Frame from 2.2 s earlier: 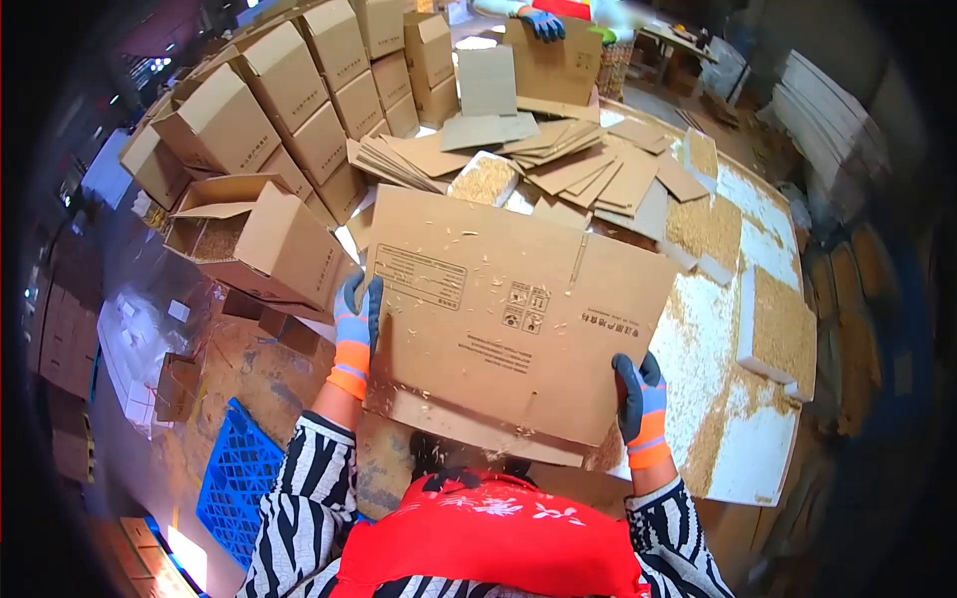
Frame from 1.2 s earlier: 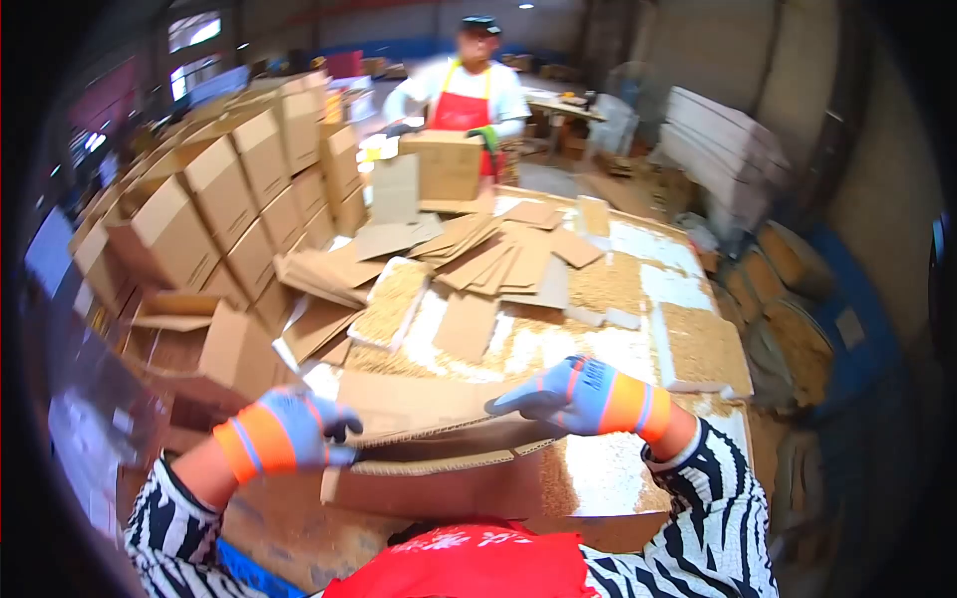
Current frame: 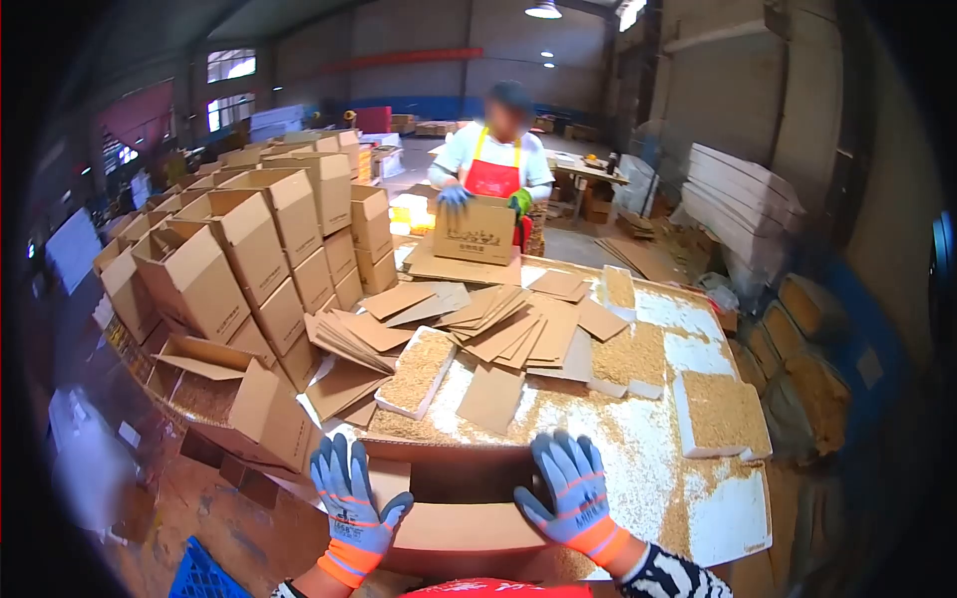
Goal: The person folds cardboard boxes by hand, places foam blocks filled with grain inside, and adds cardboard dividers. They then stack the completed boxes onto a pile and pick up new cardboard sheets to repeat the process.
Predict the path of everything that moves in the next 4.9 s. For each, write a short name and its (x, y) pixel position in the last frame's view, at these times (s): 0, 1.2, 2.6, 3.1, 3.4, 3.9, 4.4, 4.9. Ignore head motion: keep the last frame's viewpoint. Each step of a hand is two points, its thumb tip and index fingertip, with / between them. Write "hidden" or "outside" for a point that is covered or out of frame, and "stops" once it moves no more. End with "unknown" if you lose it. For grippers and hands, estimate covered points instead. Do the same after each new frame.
printed cardboard box: (449, 505) (466, 507) hidden hidden hidden (454, 528) (459, 543) (463, 527)
grain-filled foam block with two sections: (703, 414) (703, 414) hidden hidden hidden (531, 496) (476, 491) (468, 482)
left hand: (411, 503)/(358, 447) (381, 458)/(373, 415) unknown
right hand: (527, 494)/(536, 456) (622, 487)/(621, 457) unknown

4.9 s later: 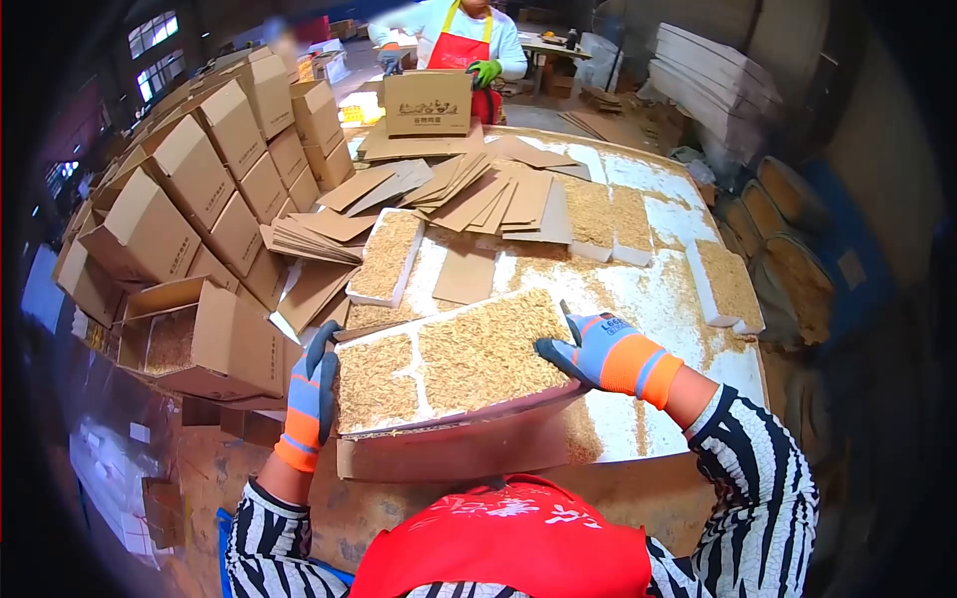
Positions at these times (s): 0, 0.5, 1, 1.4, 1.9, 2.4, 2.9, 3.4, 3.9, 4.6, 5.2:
printed cardboard box: (456, 419) (466, 387) (412, 400) (410, 398) (455, 394) (409, 409) (414, 437) (434, 377) (468, 382) (442, 391) (367, 438)
grain-filled foam block with two sections: (453, 363) (452, 391) (452, 391) (452, 391) (452, 391) (452, 391) hidden hidden hidden hidden hidden
grain-filled foam block: (716, 284) (716, 284) (710, 286) (682, 398) (683, 409) (533, 307) (472, 363) (459, 398) stops
cardboard divider sheet: (526, 197) (526, 197) (526, 197) (526, 197) (526, 197) (526, 197) (526, 197) (526, 197) (526, 193) (528, 227) (575, 199)
left hand: (335, 356)/(339, 330) (332, 354)/(330, 323) (320, 350)/(307, 335) (326, 344)/(304, 330) (323, 347)/(321, 323) (336, 351)/(334, 323) (329, 350)/(334, 326) (353, 371)/(352, 326) (447, 389)/(443, 364) (453, 406)/(435, 395) (504, 269)/(408, 217)
right hand: (538, 347)/(565, 330) (597, 321)/(598, 318) (704, 312)/(719, 307) (683, 449)/(697, 443) (704, 453)/(703, 444) (642, 350)/(637, 324) (553, 350)/(563, 308) (548, 295)/(558, 298) (494, 211)/(498, 225) (559, 227)/(548, 224) (682, 249)/(671, 226)

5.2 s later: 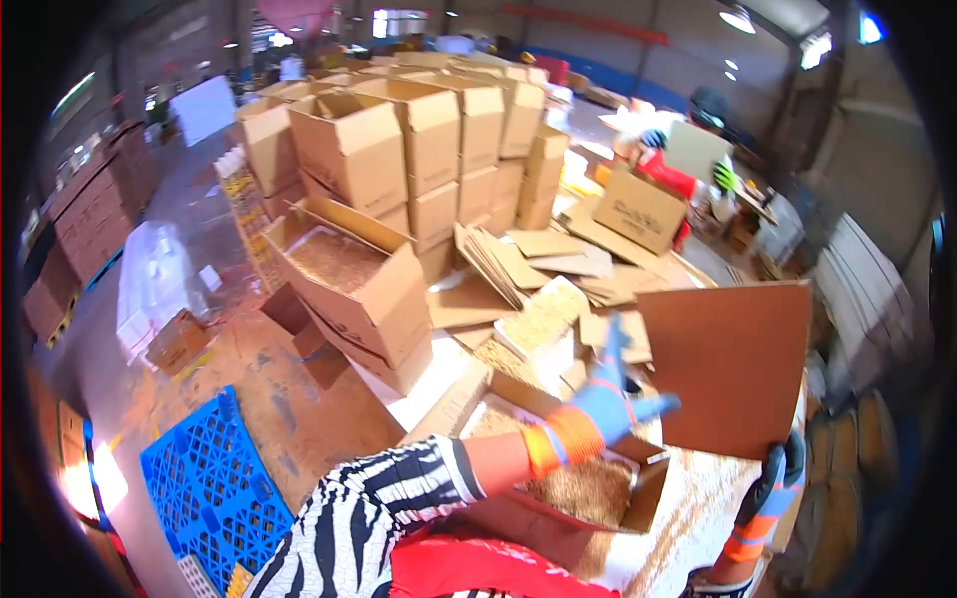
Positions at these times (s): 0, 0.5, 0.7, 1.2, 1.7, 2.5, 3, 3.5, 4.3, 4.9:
printed cardboard box: (553, 471) (553, 471) (536, 467) (525, 456) (557, 448) (581, 469) (447, 275) (398, 216) (431, 222) (295, 203)
cardboard divider sheet: (725, 369) (646, 433) (557, 414) (541, 435) (550, 461) (591, 480) hidden hidden hidden hidden
printed cardboard box with grain-filled foam: (344, 277) (344, 277) (344, 277) (344, 277) (344, 277) (344, 277) (344, 277) (339, 286) (334, 281) (326, 301)
left hand: (675, 403)/(624, 322) (536, 393)/(531, 342) (491, 407)/(491, 362) (481, 401)/(484, 374) (482, 398)/(490, 382) (466, 430)/(479, 428) (338, 199)/(375, 204) (305, 226)/(320, 237) (266, 236)/(293, 235) (289, 247)/(284, 225)
right hand: (778, 448)/(780, 427) (683, 460)/(680, 432) (613, 440)/(606, 430) (570, 452)/(566, 443) (568, 499)/(542, 474) (637, 497)/(637, 477) (589, 408)/(590, 378) (461, 309)/(469, 288) (472, 316)/(475, 305) (421, 202)/(414, 199)

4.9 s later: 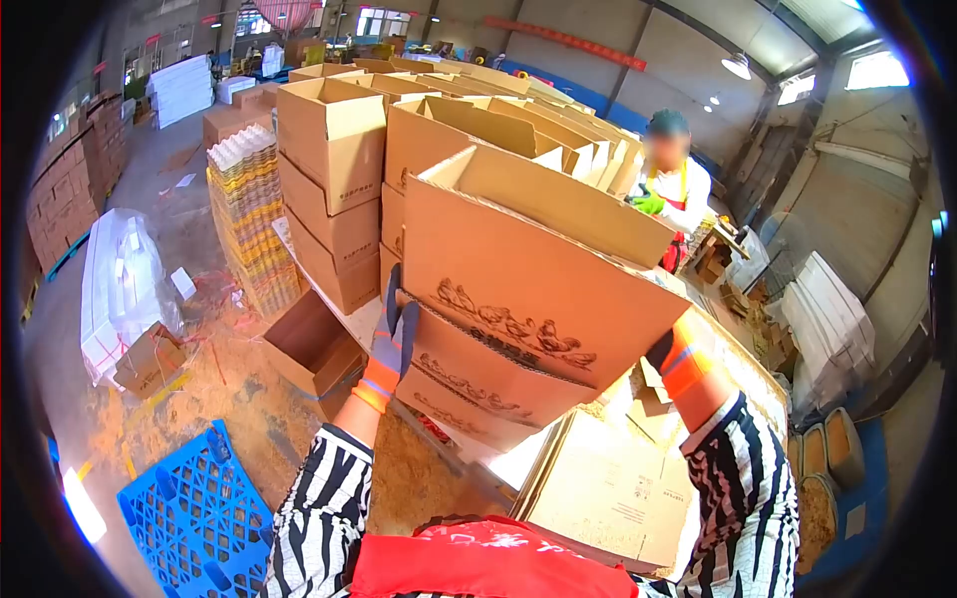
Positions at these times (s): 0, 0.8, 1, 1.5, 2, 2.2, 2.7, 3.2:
printed cardboard box: (531, 277) (507, 264) (457, 225) (405, 180) (435, 144) (434, 156) (392, 199) (382, 205)
cardboard divider sheet: hidden (498, 227) (436, 204) (373, 173) (389, 177) (404, 180) (347, 158) hidden
printed cardboard box with grain-filled foam: (478, 377) (473, 380) (419, 350) (386, 310) (399, 277) (396, 289) (385, 323) (413, 318)
printed cardboard box: (461, 423) (467, 425) (417, 401) (394, 358) (399, 333) (398, 340) (395, 367) (442, 372)
left hand: (415, 304)/(397, 270) (393, 324)/(366, 316) (348, 294)/(353, 284) (318, 249)/(337, 246) (320, 245)/(342, 240) (319, 252)/(329, 247) (308, 262)/(316, 258) (532, 454)/(511, 448)
right hand: (628, 284)/(618, 278) (535, 385)/(504, 386) (499, 376)/(470, 382) (448, 340)/(436, 353) (473, 211)/(483, 179) (478, 214)/(483, 187) (526, 348)/(525, 322) (677, 504)/(691, 495)

